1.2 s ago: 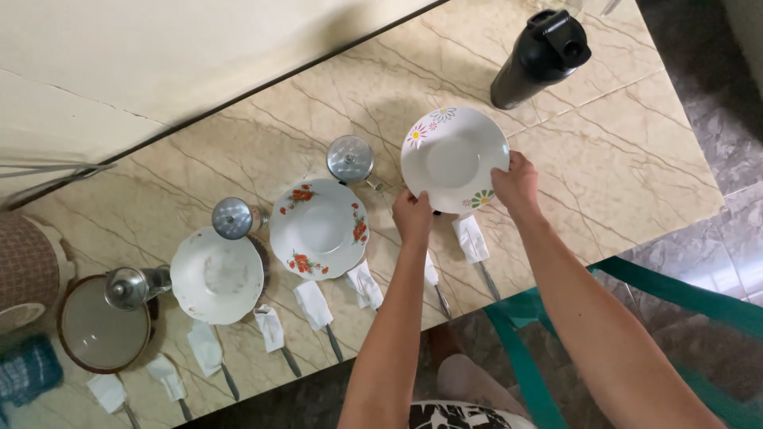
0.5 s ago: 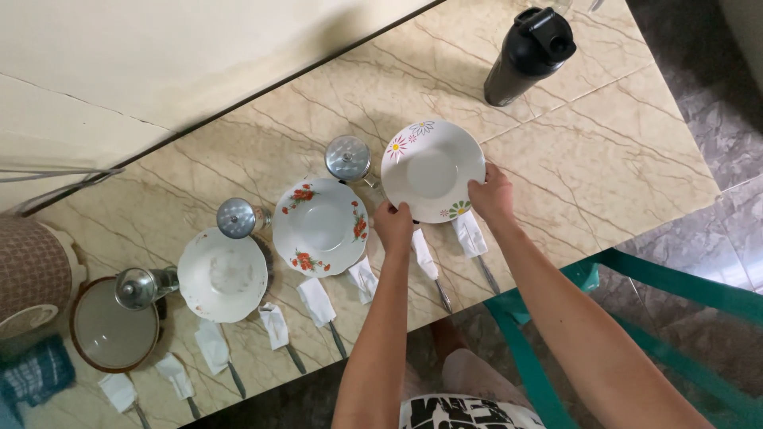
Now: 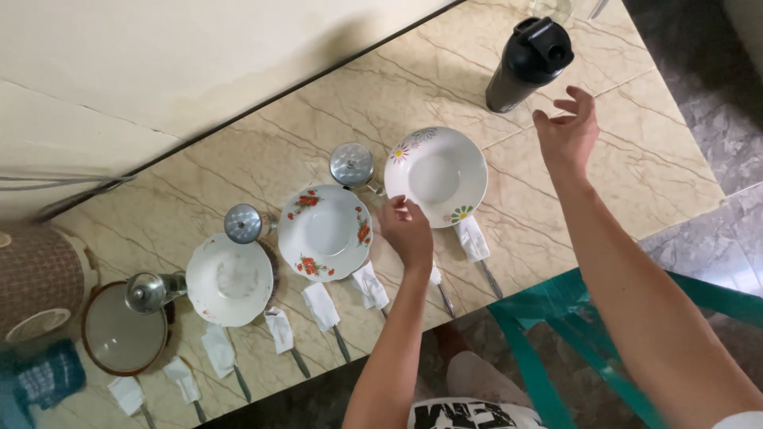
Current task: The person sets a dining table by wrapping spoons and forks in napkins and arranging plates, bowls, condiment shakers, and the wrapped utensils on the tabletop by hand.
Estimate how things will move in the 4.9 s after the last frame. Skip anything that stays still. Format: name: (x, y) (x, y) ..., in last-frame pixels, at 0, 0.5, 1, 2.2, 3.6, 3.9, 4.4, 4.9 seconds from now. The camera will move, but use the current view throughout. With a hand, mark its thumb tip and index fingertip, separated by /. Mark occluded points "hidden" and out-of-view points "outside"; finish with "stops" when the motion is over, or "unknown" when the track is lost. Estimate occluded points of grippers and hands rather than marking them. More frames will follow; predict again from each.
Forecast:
black shaker bottle: (528, 63) (526, 69) (521, 72) (528, 107) hidden hidden hidden hidden
left hand: (409, 201)/(403, 197) (513, 95)/(495, 75) (513, 93)/(500, 73) (420, 208)/(411, 196) outside outside outside outside
right hand: (536, 114)/(571, 89) (515, 99)/(559, 52) (511, 97)/(547, 52) (519, 189)/(523, 182) outside outside outside outside

